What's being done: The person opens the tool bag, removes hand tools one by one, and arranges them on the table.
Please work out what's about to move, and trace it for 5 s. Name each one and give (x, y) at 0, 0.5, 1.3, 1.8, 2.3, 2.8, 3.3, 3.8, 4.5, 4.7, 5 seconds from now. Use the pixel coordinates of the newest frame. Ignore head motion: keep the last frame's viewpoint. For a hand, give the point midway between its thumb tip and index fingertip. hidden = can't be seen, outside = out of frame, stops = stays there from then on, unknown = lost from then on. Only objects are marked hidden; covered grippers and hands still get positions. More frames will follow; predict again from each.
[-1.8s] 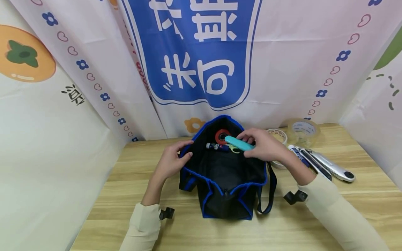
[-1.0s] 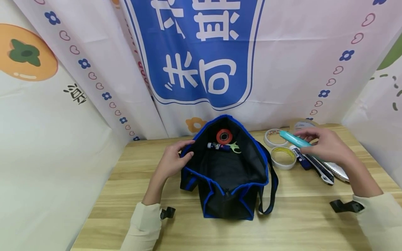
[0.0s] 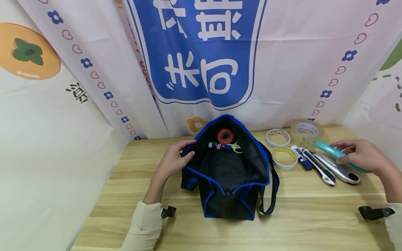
teal utility knife: (340, 155) (343, 163) (344, 168) stops
blue and white glue stick: (220, 146) (220, 146) (220, 146) (220, 146) (220, 146) (220, 146) (220, 146) (220, 146) (218, 152) (216, 157) (216, 158)
right hand: (328, 153) (331, 159) (318, 152) (285, 140) (256, 132) (234, 130) (219, 138) (212, 145) (212, 150) (211, 154) (211, 158)

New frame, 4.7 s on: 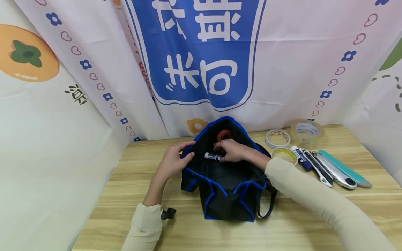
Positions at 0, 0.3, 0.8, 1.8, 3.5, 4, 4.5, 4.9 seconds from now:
blue and white glue stick: (216, 158) (216, 159) (223, 151) (281, 138) (339, 150) (338, 152) stops
right hand: (211, 155) (211, 159) (218, 151) (275, 140) (336, 150) unknown

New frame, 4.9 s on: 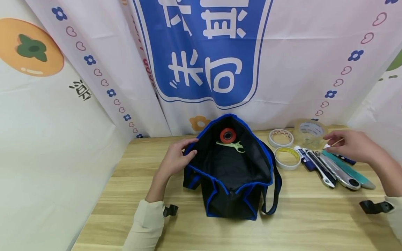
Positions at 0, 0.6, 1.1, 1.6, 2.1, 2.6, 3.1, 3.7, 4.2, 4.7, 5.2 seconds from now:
red tape roll: (228, 135) (228, 135) (228, 135) (228, 135) (228, 135) (228, 135) (228, 135) (227, 136) (232, 150) (231, 152) (227, 153)
right hand: (320, 145) (283, 137) (257, 134) (239, 133) (231, 135) (223, 140) (217, 140) (217, 138) (220, 141) (219, 147) (217, 151)

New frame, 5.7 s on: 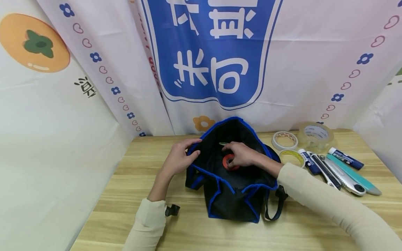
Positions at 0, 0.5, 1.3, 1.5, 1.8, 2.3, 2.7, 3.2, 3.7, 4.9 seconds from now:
red tape roll: (231, 162) (229, 162) (247, 146) (256, 144) (271, 142) (295, 151) (304, 164) (300, 175) (298, 181) (299, 187)
right hand: (219, 158) (219, 162) (234, 146) (243, 144) (257, 141) (280, 149) (288, 162) (284, 174) (283, 178) (249, 141)

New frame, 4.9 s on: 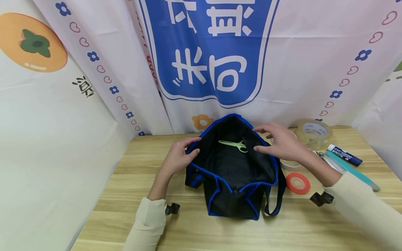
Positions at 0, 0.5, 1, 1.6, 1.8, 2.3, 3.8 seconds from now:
light green scissors: (236, 144) (236, 144) (236, 144) (226, 143) (226, 145) (231, 162) hidden
right hand: (248, 139) (229, 138) (222, 144) (218, 147) (219, 149) (216, 158) unknown

